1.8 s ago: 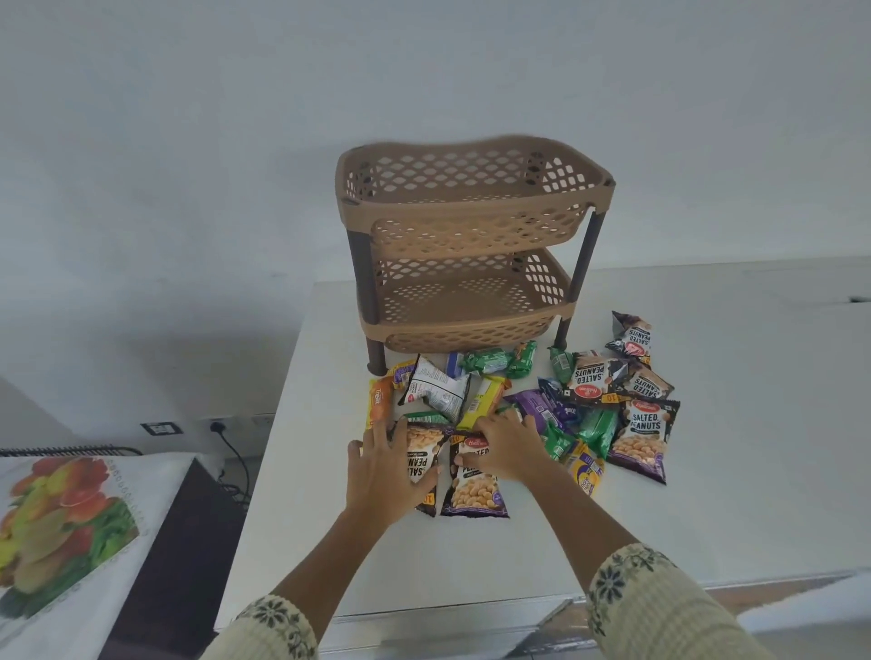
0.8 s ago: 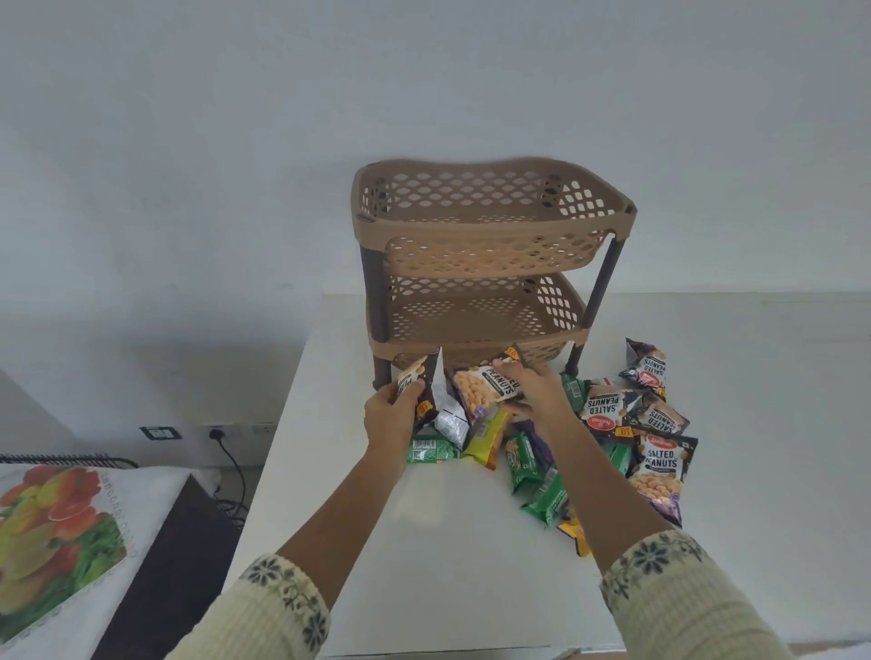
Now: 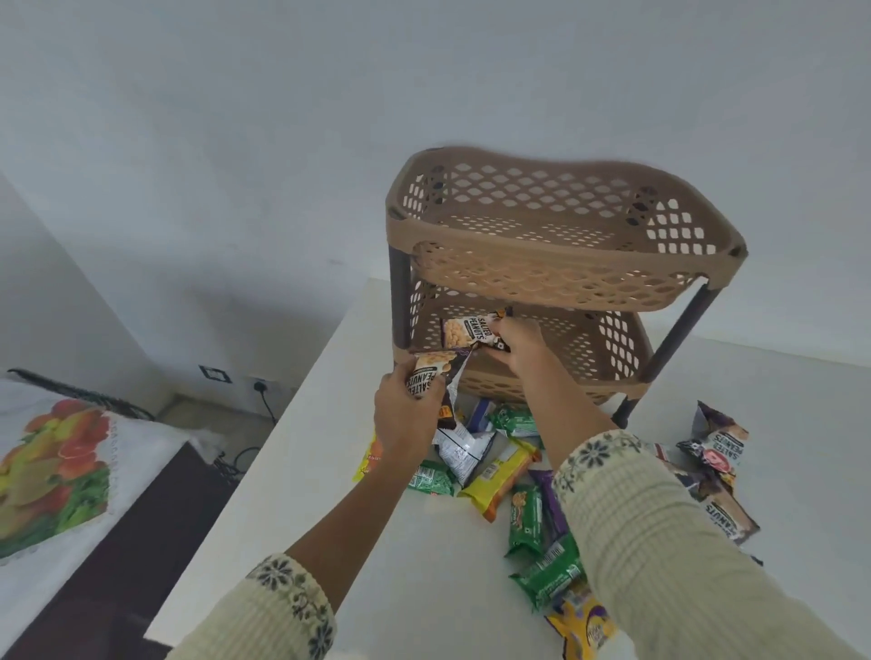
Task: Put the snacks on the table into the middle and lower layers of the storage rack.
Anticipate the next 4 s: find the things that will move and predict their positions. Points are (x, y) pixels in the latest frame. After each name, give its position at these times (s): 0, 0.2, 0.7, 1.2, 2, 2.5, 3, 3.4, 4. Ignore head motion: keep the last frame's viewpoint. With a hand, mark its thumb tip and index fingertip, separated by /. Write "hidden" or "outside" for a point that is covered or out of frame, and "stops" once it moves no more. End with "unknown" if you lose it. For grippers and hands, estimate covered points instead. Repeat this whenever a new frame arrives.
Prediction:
salted peanuts packet: (472, 331) (463, 334) (457, 330) (444, 315) stops
salted peanuts packet: (433, 377) (430, 377) (431, 373) (419, 375) (513, 340) (495, 333) (488, 329) (482, 315) (483, 313)
left hand: (440, 373)/(419, 359) (434, 376)/(411, 359) (436, 373)/(413, 356) (424, 374)/(400, 358) (495, 349)/(501, 354) (484, 412)/(479, 363) (485, 416)/(478, 371) (489, 416)/(480, 369) (398, 428)/(397, 408)
right hand: (486, 325)/(500, 323) (477, 325)/(496, 331) (471, 340)/(484, 335) (457, 329)/(456, 320) (514, 351)/(513, 342) (494, 340)/(497, 339) (498, 329)/(505, 327) (483, 342)/(495, 321) (505, 376)/(494, 355)

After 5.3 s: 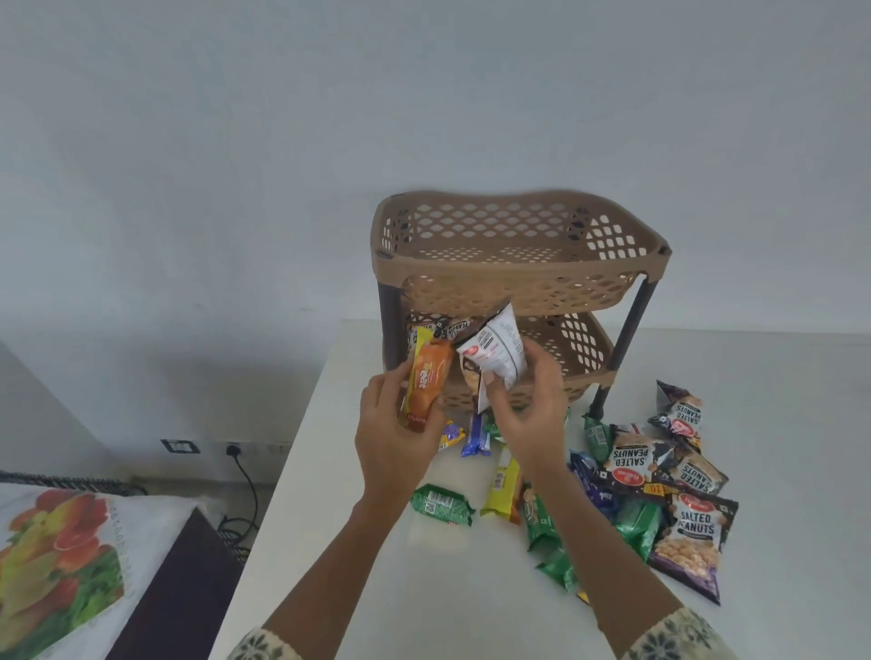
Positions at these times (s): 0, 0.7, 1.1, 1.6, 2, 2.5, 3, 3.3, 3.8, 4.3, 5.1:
orange biscuit pack: (426, 378) (458, 187) (437, 224) (417, 263) (429, 265) (435, 247) stops
white-backed snack packet: (493, 354) (504, 189) (484, 230) (478, 248) (469, 239) stops
small blue biscuit pack: (476, 435) (476, 435) (476, 435) (476, 435) (476, 435) (476, 435) (476, 435) (476, 435) (475, 424) (474, 428) (473, 411)
left hand: (443, 401)/(413, 364) (454, 208)/(446, 173) (432, 231)/(427, 214) (428, 271)/(430, 269) (438, 272)/(435, 263) (448, 215)/(445, 202) (483, 346)/(493, 341) (470, 455)/(473, 435) (489, 471)/(488, 430) (497, 461)/(488, 440) (484, 419)/(480, 404)
right hand: (492, 374)/(514, 343) (504, 201)/(534, 158) (475, 231)/(489, 201) (484, 257)/(481, 244) (470, 243)/(461, 231) (493, 217)/(479, 208) (540, 289)/(522, 285) (517, 405)/(507, 390) (503, 434)/(516, 436) (511, 432)/(523, 427) (522, 413)/(528, 401)

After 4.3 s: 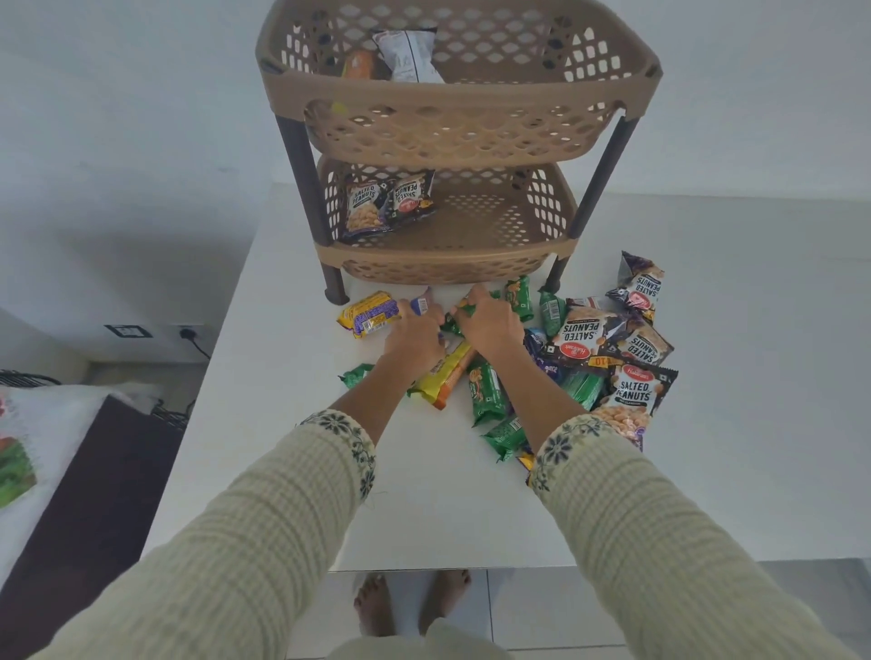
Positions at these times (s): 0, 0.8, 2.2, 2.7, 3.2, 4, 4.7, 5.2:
small blue biscuit pack: (421, 305) (411, 287) (463, 230) (457, 210) (460, 194) stops
green biscuit pack: (460, 317) (464, 287) (487, 229) (487, 200) stops
long yellow biscuit pack: (445, 373) (445, 373) (445, 373) (445, 373) (445, 373) (445, 373) (454, 349) (439, 299)
green biscuit pack: (487, 391) (487, 391) (487, 391) (487, 391) (487, 391) (487, 391) (483, 397) (489, 345)
left hand: (443, 339)/(435, 318) (422, 296)/(418, 279) (450, 238)/(453, 233) (451, 242)/(449, 233) (451, 238)/(450, 218) (460, 338)/(464, 326) (454, 365)/(437, 341) (450, 306)/(431, 288)
right hand: (458, 309)/(472, 304) (466, 287)/(474, 274) (496, 216)/(491, 219) (498, 226)/(500, 216) (497, 222)/(484, 208) (503, 272)/(490, 275) (478, 393)/(495, 351) (470, 338)/(485, 316)

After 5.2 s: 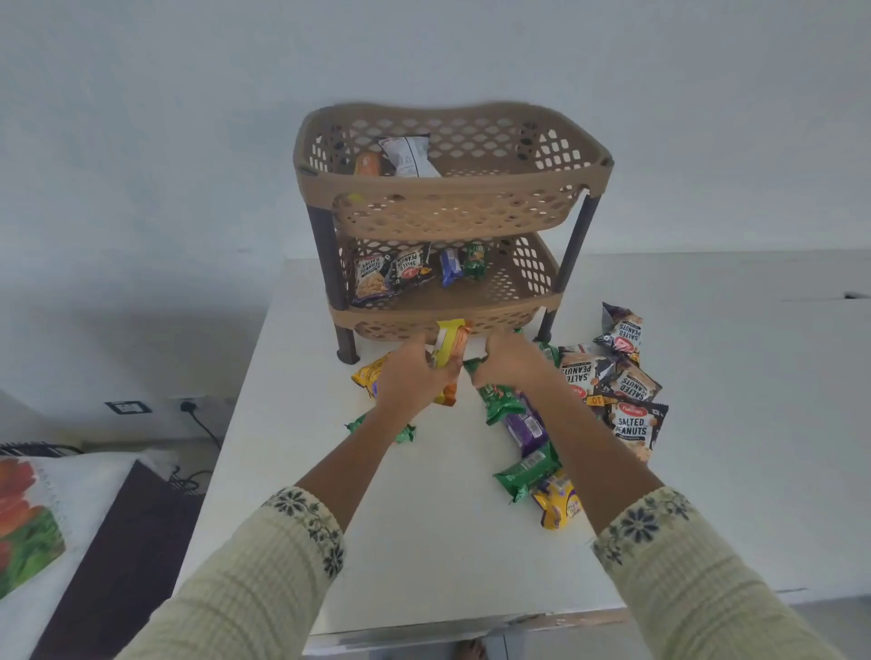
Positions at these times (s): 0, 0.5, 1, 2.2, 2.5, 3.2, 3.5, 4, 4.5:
long yellow biscuit pack: (448, 351) (475, 238) (450, 129) (456, 167) stops
green biscuit pack: (495, 391) (543, 240) (524, 136) (490, 165) stops
purple biscuit pack: (525, 429) (525, 429) (525, 429) (525, 429) (525, 429) (525, 429) (525, 429) (517, 431) (485, 380)
salted peanuts packet: (578, 374) (578, 374) (578, 374) (578, 374) (578, 374) (578, 374) (578, 374) (578, 366) (552, 370)
left hand: (458, 356)/(439, 342) (489, 225)/(472, 218) (461, 111)/(440, 100) (490, 126)/(472, 120) (513, 119)/(512, 110) (557, 312)/(569, 300) (538, 414)/(495, 389) (548, 432)/(511, 394) (501, 380)/(485, 347)
right hand: (478, 384)/(489, 364) (525, 223)/(532, 195) (509, 117)/(518, 102) (492, 126)/(481, 116) (529, 118)/(516, 113) (614, 260)/(608, 251) (553, 378)/(575, 359) (573, 395)/(570, 366) (563, 369)/(548, 355)

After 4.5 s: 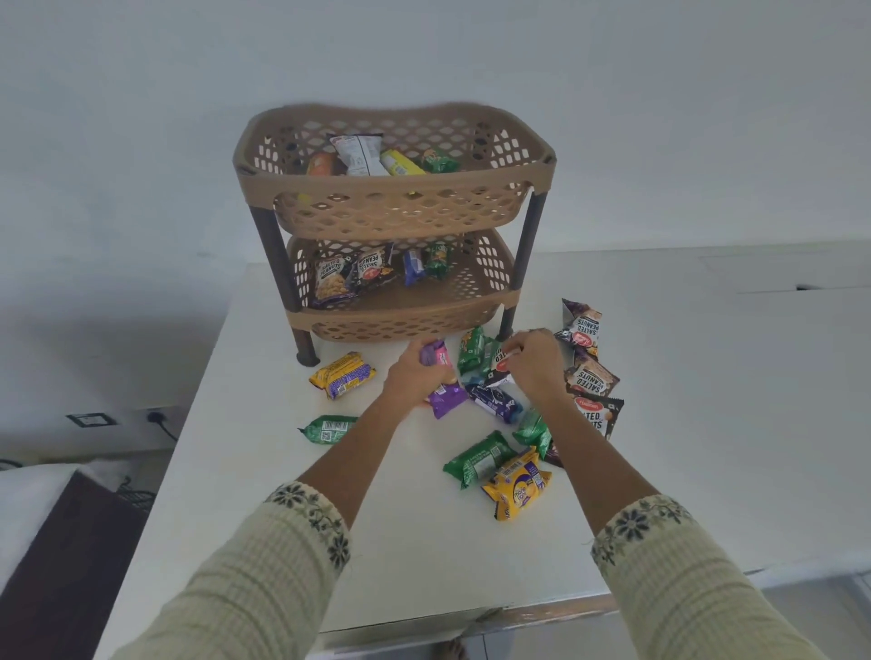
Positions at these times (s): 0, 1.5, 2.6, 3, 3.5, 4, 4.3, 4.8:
purple biscuit pack: (440, 377) (394, 296) (409, 301) (442, 295) (462, 288) stops
salted peanuts packet: (504, 365) (460, 282) (464, 261) stops
left hand: (455, 376)/(440, 344) (398, 288)/(393, 287) (396, 303)/(412, 294) (425, 298)/(443, 290) (428, 284)/(441, 267) (432, 311)/(450, 303) (464, 369)/(460, 331) (488, 361)/(484, 348)
right hand: (517, 364)/(504, 350) (478, 267)/(475, 267) (460, 297)/(457, 271) (476, 260)/(460, 247) (480, 265)/(459, 249) (475, 310)/(466, 298) (482, 354)/(478, 341) (494, 363)/(491, 350)

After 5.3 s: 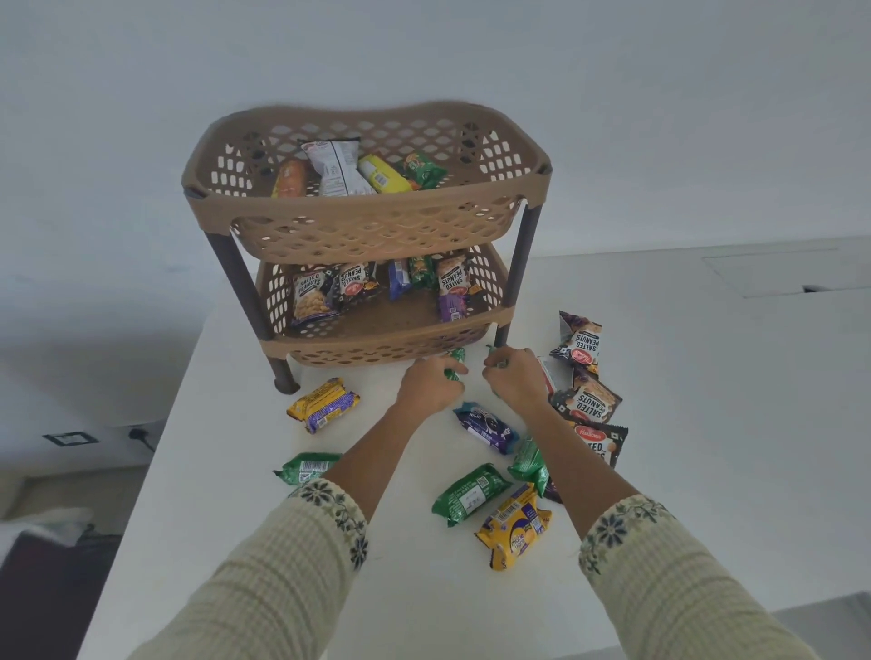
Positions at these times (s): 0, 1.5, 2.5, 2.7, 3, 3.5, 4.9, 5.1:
green biscuit pack: (453, 363) hidden (439, 169) stops
green biscuit pack: (497, 358) (479, 180) (469, 201) (465, 209) hidden hidden hidden hidden
left hand: (459, 384)/(469, 371) (452, 186)/(438, 199) (398, 147)/(418, 150) (378, 145)/(399, 136) (330, 130)/(358, 110) (374, 357)/(397, 345) (478, 493)/(469, 468) (480, 488)/(466, 463)
right hand: (489, 373)/(483, 368) (467, 167)/(457, 167) (488, 155)/(450, 167) (457, 180)/(451, 193) (474, 175)/(481, 164) (506, 238)/(484, 203) (567, 469)/(588, 444) (553, 447)/(573, 438)

